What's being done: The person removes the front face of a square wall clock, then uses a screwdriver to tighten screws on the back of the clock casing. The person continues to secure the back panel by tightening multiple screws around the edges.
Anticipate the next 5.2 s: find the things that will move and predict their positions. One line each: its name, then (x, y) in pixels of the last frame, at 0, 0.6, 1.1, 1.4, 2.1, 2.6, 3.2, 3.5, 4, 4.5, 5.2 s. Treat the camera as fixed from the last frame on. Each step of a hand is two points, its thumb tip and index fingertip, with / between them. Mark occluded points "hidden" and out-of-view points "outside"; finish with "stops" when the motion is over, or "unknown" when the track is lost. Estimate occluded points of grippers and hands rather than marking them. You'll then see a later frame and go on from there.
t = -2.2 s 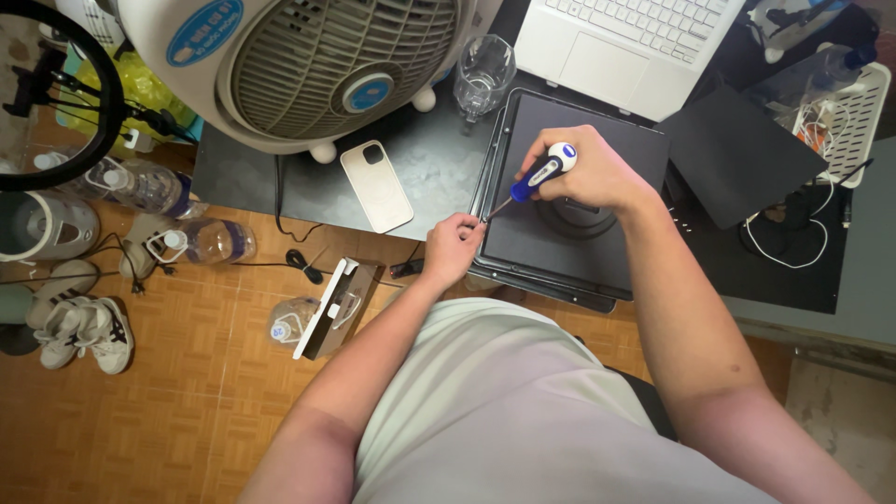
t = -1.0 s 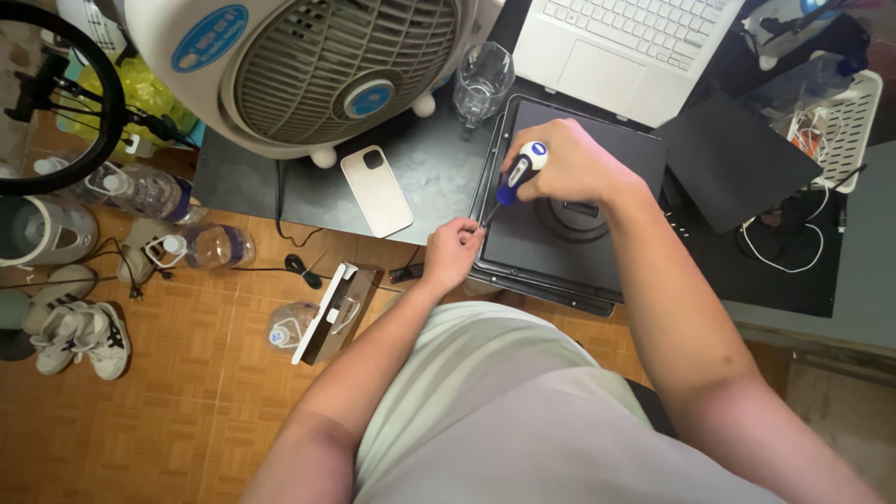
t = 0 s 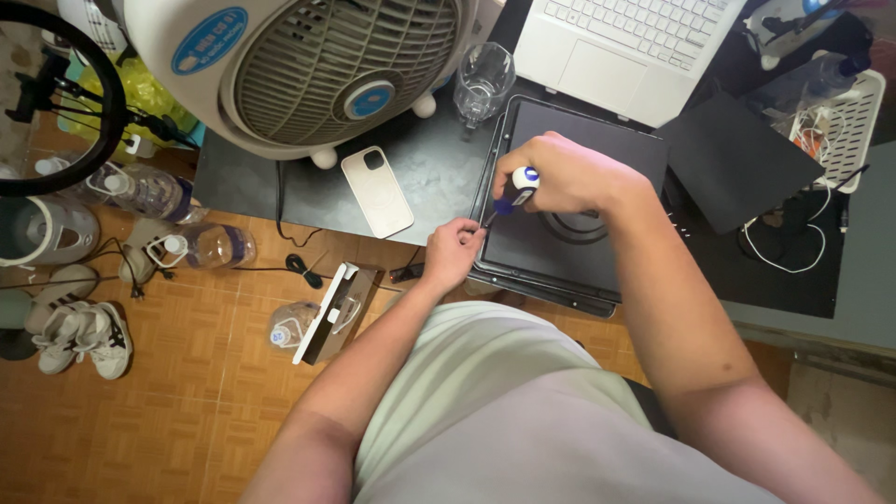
blue and white screwdriver: (507, 200) (506, 197) (499, 193) (500, 201) (544, 183) (533, 197) (529, 197) (523, 199) (522, 200) (506, 203) (505, 198)
left hand: (483, 232)/(477, 230) (483, 231)/(475, 216) (488, 228)/(489, 216) stops
right hand: (524, 210)/(501, 194) (511, 209)/(514, 184) (489, 206)/(491, 175) (502, 215)/(513, 187) (570, 179)/(578, 146) (559, 192)/(555, 162) (553, 192)/(545, 162) (552, 198)/(532, 165) (540, 200)/(540, 165) (494, 201)/(540, 180) (515, 203)/(509, 174)

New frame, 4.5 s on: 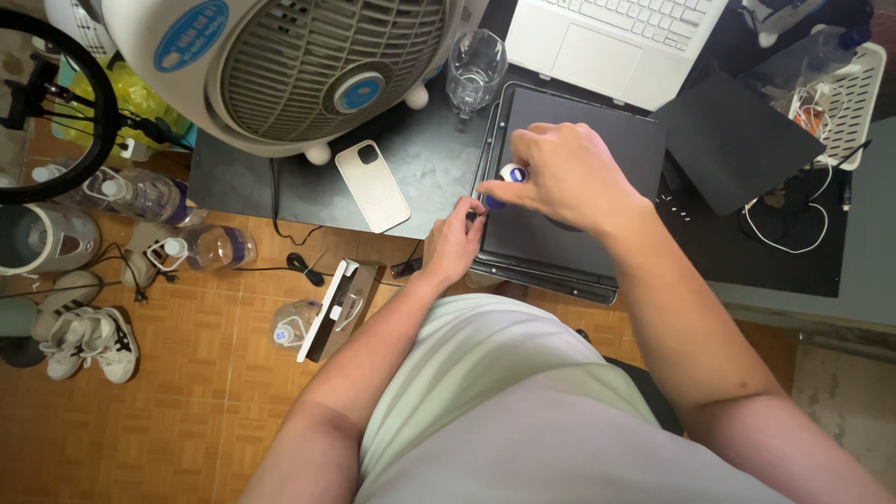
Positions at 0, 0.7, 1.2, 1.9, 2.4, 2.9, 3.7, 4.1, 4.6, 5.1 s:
left hand: (483, 220)/(479, 210) (483, 219)/(483, 209) (482, 219)/(482, 210) (482, 220)/(480, 210) (483, 219)/(482, 211) (482, 224)/(474, 207) (480, 220)/(470, 204) (481, 218)/(476, 219) (483, 219)/(480, 220) (493, 229)/(491, 228)
right hand: (486, 193)/(532, 170) (507, 194)/(500, 165) (479, 178)/(538, 177) (491, 192)/(541, 173) (484, 184)/(507, 163) (511, 201)/(496, 176) (509, 203)/(498, 181) (512, 210)/(520, 192) (508, 222)/(523, 189) (505, 196)/(533, 179)

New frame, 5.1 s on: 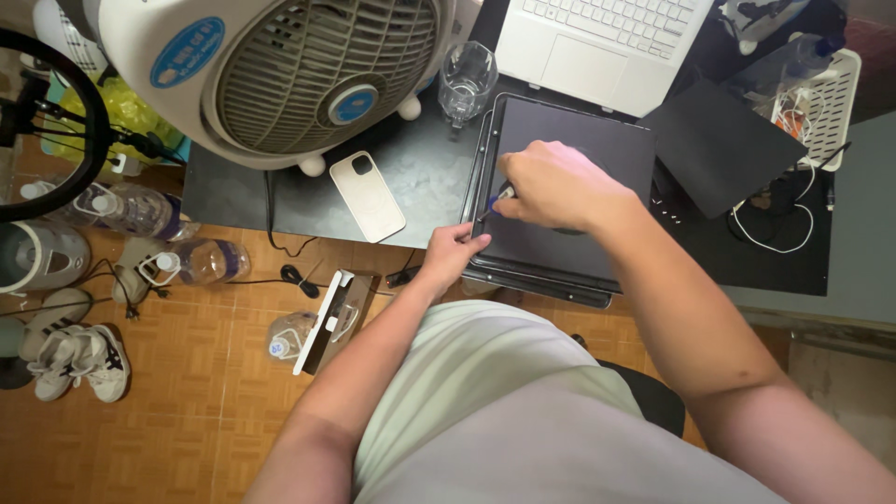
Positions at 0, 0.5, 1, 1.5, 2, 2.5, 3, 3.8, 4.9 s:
blue and white screwdriver: (496, 202) (495, 201) (496, 200) (505, 200) (558, 184) (639, 176) (636, 206) (632, 184) (636, 180)
square wall clock with black back: (561, 193) (561, 193) (561, 193) (563, 197) (570, 189) (587, 175) (625, 102) (665, 46) (652, 48)
left hand: (490, 238)/(488, 237) (492, 242)/(484, 244) (490, 243)/(485, 240) (492, 242)/(485, 241) (506, 226)/(494, 222) (516, 204)/(508, 193) (525, 178)/(512, 153) (535, 149)/(529, 114) (540, 144)/(523, 112)
right hand: (502, 206)/(528, 189) (501, 207)/(501, 178) (479, 189)/(502, 171) (512, 196)/(522, 170) (601, 152)/(615, 149) (715, 170)/(678, 170) (720, 198)/(684, 197) (659, 207)/(673, 182) (657, 207)/(680, 178)

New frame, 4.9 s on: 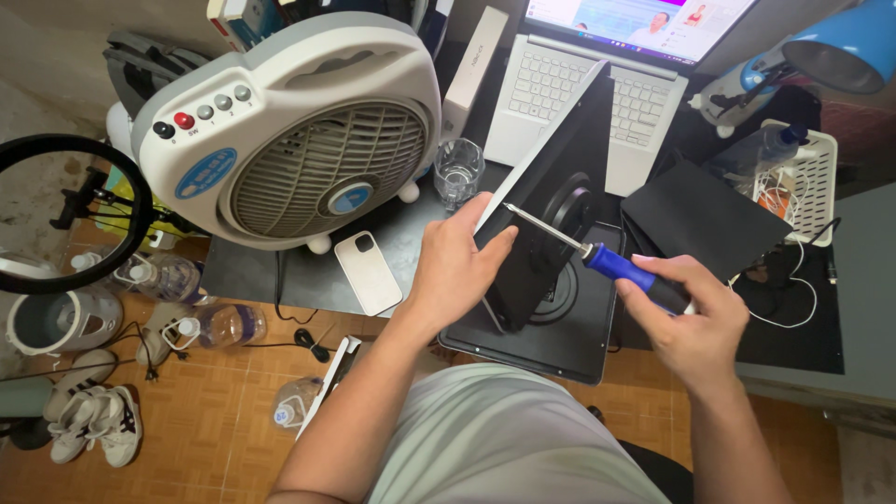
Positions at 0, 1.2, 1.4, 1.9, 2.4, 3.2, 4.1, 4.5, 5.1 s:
blue and white screwdriver: (602, 259) (618, 264) (615, 274) (620, 270) (625, 278) (624, 281) (619, 271) (609, 273) (611, 279)
square wall clock with black back: (549, 200) (558, 193) (556, 193) (551, 190) (557, 187) (561, 188) (558, 193) (570, 193) (573, 195)
left hand: (512, 231)/(499, 202) (521, 237)/(509, 208) (523, 241)/(507, 204) (524, 242)/(508, 210) (527, 249)/(512, 208) (530, 251)/(513, 212) (526, 244)/(509, 213) stops
right hand: (623, 283)/(640, 258) (645, 296)/(657, 273) (654, 295)/(648, 303) (643, 297)/(662, 267) (649, 319)/(665, 293) (638, 314)/(663, 291) (634, 299)/(650, 269) (626, 315)/(633, 283) (629, 302)/(624, 298)

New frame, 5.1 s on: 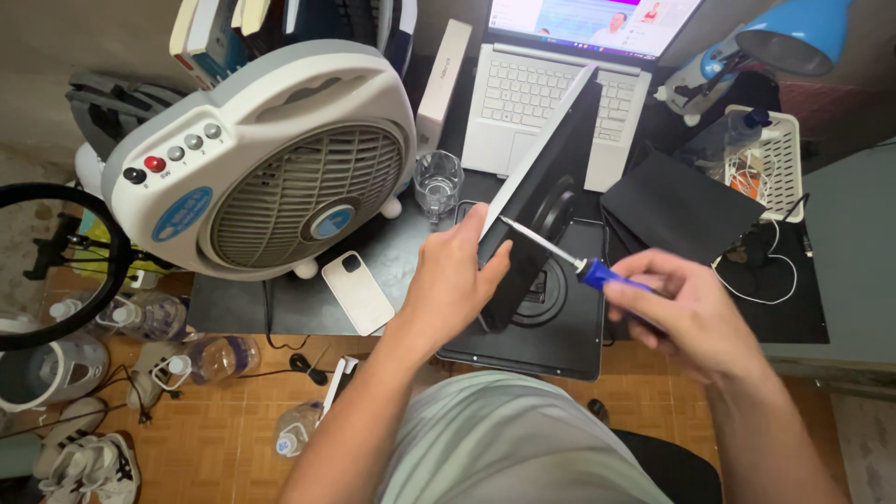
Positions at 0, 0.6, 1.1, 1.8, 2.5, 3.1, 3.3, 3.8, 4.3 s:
right hand: (612, 294)/(608, 290) (609, 296)/(608, 294) (606, 292)/(593, 305) (607, 303)/(599, 308) (597, 302)/(594, 303) (589, 301)/(593, 305) (595, 300)/(612, 273) (583, 307)/(597, 290) (585, 299)/(590, 297)

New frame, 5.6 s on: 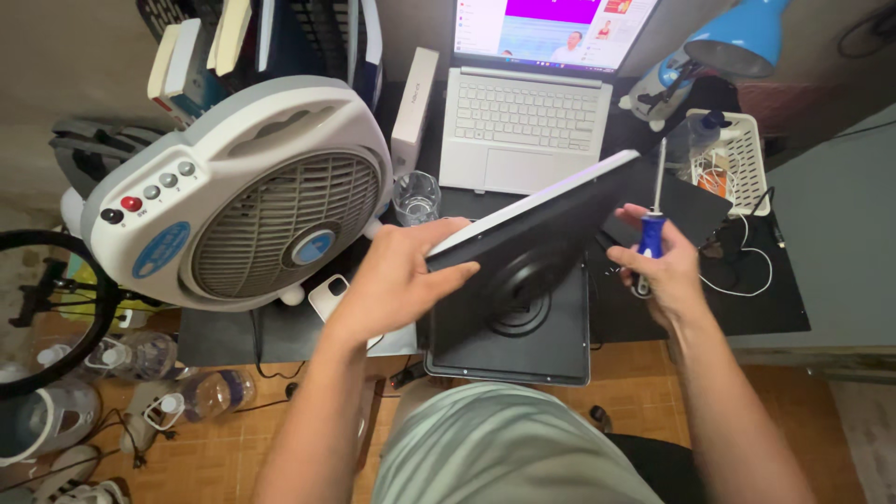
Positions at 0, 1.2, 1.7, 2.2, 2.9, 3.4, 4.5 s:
blue and white screwdriver: (652, 228) (635, 280) (645, 275) (646, 259) (631, 301) (641, 302) (636, 324)
square wall clock with black back: (529, 263) (530, 289) (541, 287) (543, 278) (534, 230) (499, 225) (521, 264)
left hand: (472, 269)/(479, 233) (466, 223)/(451, 200) (480, 322)/(465, 286) (453, 289)/(461, 294) (548, 294)/(506, 256) (483, 259)/(470, 214) (513, 291)/(489, 237)
right hand: (615, 255)/(629, 219) (605, 295)/(617, 301) (615, 293)/(633, 300) (624, 275)/(616, 272) (605, 298)/(588, 288) (612, 299)/(613, 301) (633, 332)/(643, 330)

